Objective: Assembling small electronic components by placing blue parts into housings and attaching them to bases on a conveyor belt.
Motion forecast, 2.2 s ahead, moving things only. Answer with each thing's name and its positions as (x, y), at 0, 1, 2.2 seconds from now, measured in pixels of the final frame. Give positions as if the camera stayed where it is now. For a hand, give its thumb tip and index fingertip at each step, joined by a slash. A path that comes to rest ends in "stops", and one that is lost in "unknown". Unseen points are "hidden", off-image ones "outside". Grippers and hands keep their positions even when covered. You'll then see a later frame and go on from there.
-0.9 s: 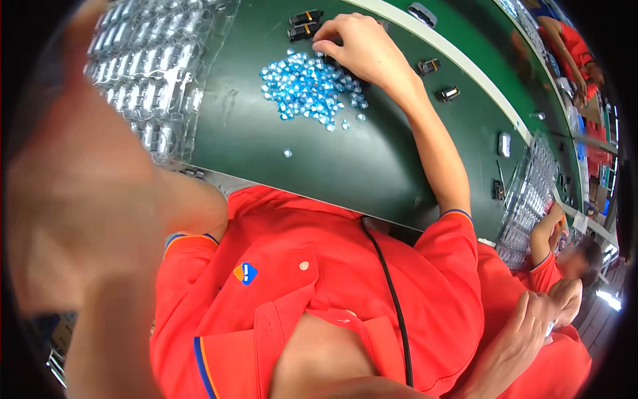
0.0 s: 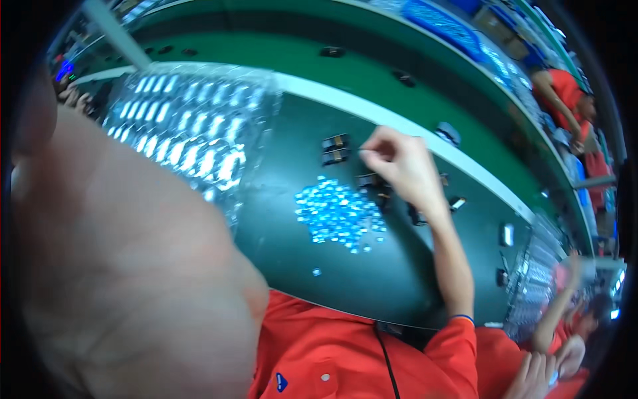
left hand: (342, 324)/outside (348, 99)/(352, 75) (343, 112)/(348, 88)
right hand: (360, 153)/(362, 150) (385, 117)/(380, 106) (428, 95)/(435, 106)

